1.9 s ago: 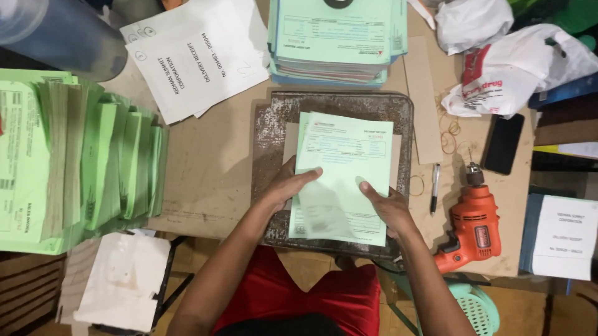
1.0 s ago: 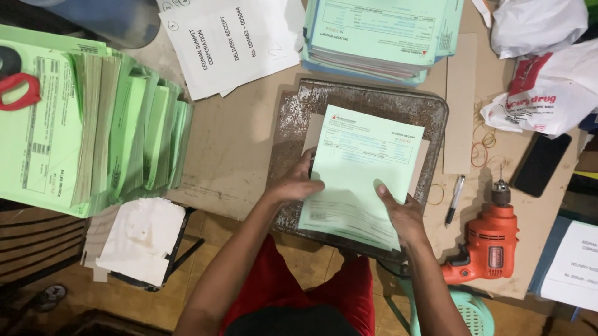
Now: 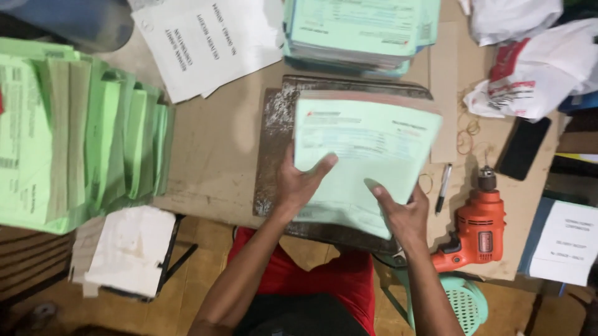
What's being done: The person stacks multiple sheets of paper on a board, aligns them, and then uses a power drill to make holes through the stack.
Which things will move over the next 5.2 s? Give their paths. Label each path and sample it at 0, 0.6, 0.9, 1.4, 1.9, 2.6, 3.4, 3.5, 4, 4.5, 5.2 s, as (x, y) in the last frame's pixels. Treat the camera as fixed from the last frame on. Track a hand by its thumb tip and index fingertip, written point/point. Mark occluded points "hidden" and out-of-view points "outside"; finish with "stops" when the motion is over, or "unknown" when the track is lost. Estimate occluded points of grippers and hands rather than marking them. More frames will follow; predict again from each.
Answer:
thick stack of pale green receipt forms: (361, 163) (387, 167) (388, 159) (359, 162) (379, 181) (356, 177) (398, 157) (400, 174) (383, 162) (357, 161) (356, 170)
left hand: (337, 169)/(307, 142) (335, 179)/(330, 143) (339, 173)/(324, 143) (334, 181)/(324, 139) (310, 169)/(315, 149) (328, 154)/(307, 150) (294, 146)/(296, 132) (316, 171)/(310, 149) (314, 169)/(313, 135) (316, 166)/(319, 141) (340, 169)/(320, 141)
right hand: (370, 186)/(386, 176) (417, 181)/(418, 178) (396, 194)/(412, 181) (374, 190)/(409, 165) (422, 192)/(439, 181) (393, 182)/(398, 184) (460, 194)/(458, 172) (473, 200)/(464, 177) (430, 199)/(450, 182) (375, 180)/(396, 149) (362, 164)/(392, 176)

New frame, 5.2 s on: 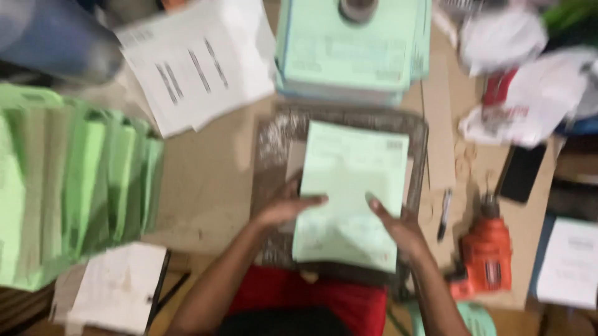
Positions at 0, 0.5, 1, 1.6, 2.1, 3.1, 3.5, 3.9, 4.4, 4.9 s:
thick stack of pale green receipt forms: (351, 196) (407, 166) (413, 178) (401, 190) (389, 176) (346, 199) (345, 195) (352, 201) (351, 208) (349, 203)
left hand: (334, 197)/(313, 165) (336, 194)/(315, 146) (320, 196)/(332, 150) (317, 201)/(320, 151) (367, 161)/(361, 120) (365, 186)/(338, 162) (364, 183)/(335, 163) (372, 192)/(343, 166) (369, 190)/(350, 163) (366, 188)/(353, 152)
right hand: (358, 191)/(389, 200) (394, 209)/(417, 200) (392, 194)/(448, 186) (388, 183)/(446, 168) (390, 221)/(409, 225) (363, 225)/(354, 228) (360, 219)/(351, 223) (368, 227)/(352, 230) (342, 257)/(329, 253) (334, 278)/(342, 275)

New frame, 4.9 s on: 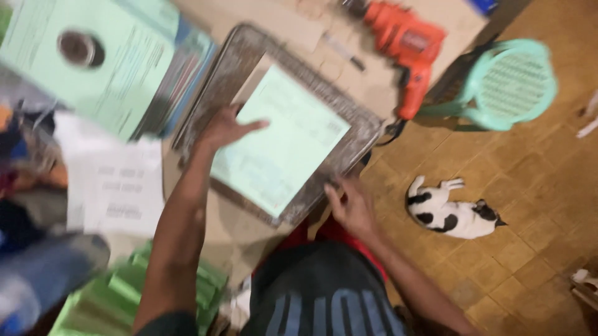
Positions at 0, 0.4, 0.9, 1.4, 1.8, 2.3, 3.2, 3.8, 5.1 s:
thick stack of pale green receipt forms: (278, 140) (276, 136) (274, 134) (272, 139) (274, 135) (276, 137) (264, 139) (272, 145) (279, 139)
long narrow cardboard strip: (276, 19) (276, 19) (276, 19) (276, 19) (276, 19) (276, 19) outside outside (238, 97)
left hand: (264, 124)/(242, 109) (268, 124)/(255, 114) (265, 123)/(236, 103) (260, 124)/(244, 115) (258, 124)/(240, 107) (221, 161)/(212, 150) (231, 157)/(200, 171) (253, 175)/(244, 179) (292, 194)/(304, 187)
right hand: (327, 190)/(332, 180) (290, 165)/(296, 124) (283, 160)/(292, 124) (268, 156)/(270, 121) (274, 157)/(278, 121) (277, 155)/(282, 116) (285, 19)/outside (301, 7)/(314, 13) (261, 74)/(246, 78)

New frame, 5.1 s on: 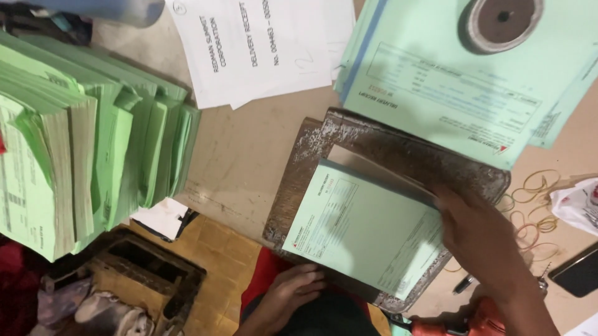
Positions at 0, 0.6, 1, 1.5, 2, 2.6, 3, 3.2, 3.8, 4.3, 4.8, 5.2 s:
long narrow cardboard strip: (411, 184) (373, 184) (373, 189) (372, 191) (366, 189) (520, 236) (444, 274) (441, 256) (433, 253) (494, 251) (389, 176) (379, 182)
left hand: (314, 271)/(319, 263) (329, 269)/(334, 272) (336, 268)/(340, 267) (333, 270)/(345, 269) (333, 269)/(344, 265) (279, 243)/(282, 241) (304, 212)/(300, 196) (305, 212)/(303, 197) (311, 215)/(311, 195) (281, 235)/(275, 228) (328, 262)/(330, 270) (332, 264)/(334, 267)
right hand: (447, 215)/(435, 189) (399, 203)/(390, 182) (397, 202)/(385, 183) (387, 204)/(374, 175) (387, 198)/(370, 174) (524, 269)/(531, 239) (437, 282)/(425, 288) (426, 266)/(418, 268) (422, 265)/(422, 268) (496, 278)/(511, 259) (413, 189)/(399, 174) (394, 196)/(383, 178)

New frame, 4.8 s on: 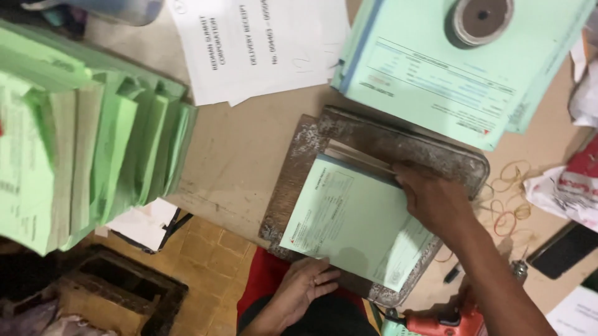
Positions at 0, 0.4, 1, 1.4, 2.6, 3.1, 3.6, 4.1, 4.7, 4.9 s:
thick stack of pale green receipt forms: (357, 220) (359, 224) (360, 225) (361, 224) (366, 218) (364, 216) (362, 208) (338, 200) (320, 194) (308, 198)
long narrow cardboard strip: (385, 170) (375, 176) (368, 174) (370, 174) (502, 187) (502, 187) (502, 187) (483, 219) (429, 174) (372, 163)
left hand: (328, 257)/(329, 264) (331, 258)/(333, 261) (336, 261)/(340, 259) (336, 268)/(338, 269) (321, 161)/(327, 150) (317, 164)/(323, 148) (321, 157)/(323, 148) (306, 186)/(305, 168) (306, 185)/(306, 166) (294, 202)/(291, 179)
right hand: (406, 182)/(393, 169) (389, 190)/(377, 174) (377, 187)/(361, 168) (376, 184)/(361, 164) (439, 208)/(444, 198) (439, 208)/(444, 197) (468, 199)/(471, 195) (495, 191)/(508, 201) (451, 193)/(439, 175) (403, 176)/(390, 180)

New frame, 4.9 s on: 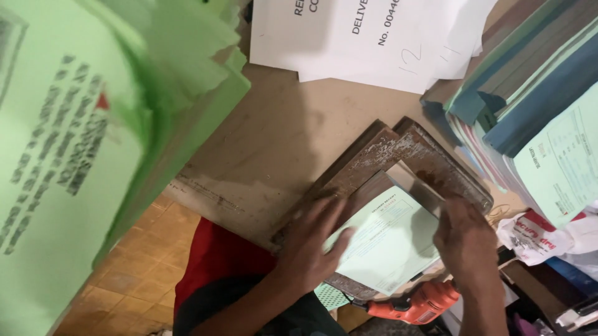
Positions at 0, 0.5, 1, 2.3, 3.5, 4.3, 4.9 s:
thick stack of pale green receipt forms: (383, 237) (372, 235) (370, 237) (370, 238) (396, 239) (374, 224) (378, 223)
long narrow cardboard strip: (425, 194) (415, 193) (413, 195) (413, 198) (458, 207) (418, 281) (440, 290)
left hand: (353, 230)/(344, 197) (321, 260)/(326, 253) (328, 270)/(332, 257) (325, 273)/(330, 257) (300, 257)/(298, 239) (348, 238)/(335, 212) (366, 242)/(354, 219)
right hand: (453, 215)/(439, 216) (428, 214)/(411, 184) (424, 216)/(406, 183) (426, 219)/(404, 183) (480, 240)/(472, 206) (406, 287)/(405, 277) (425, 294)/(427, 278)

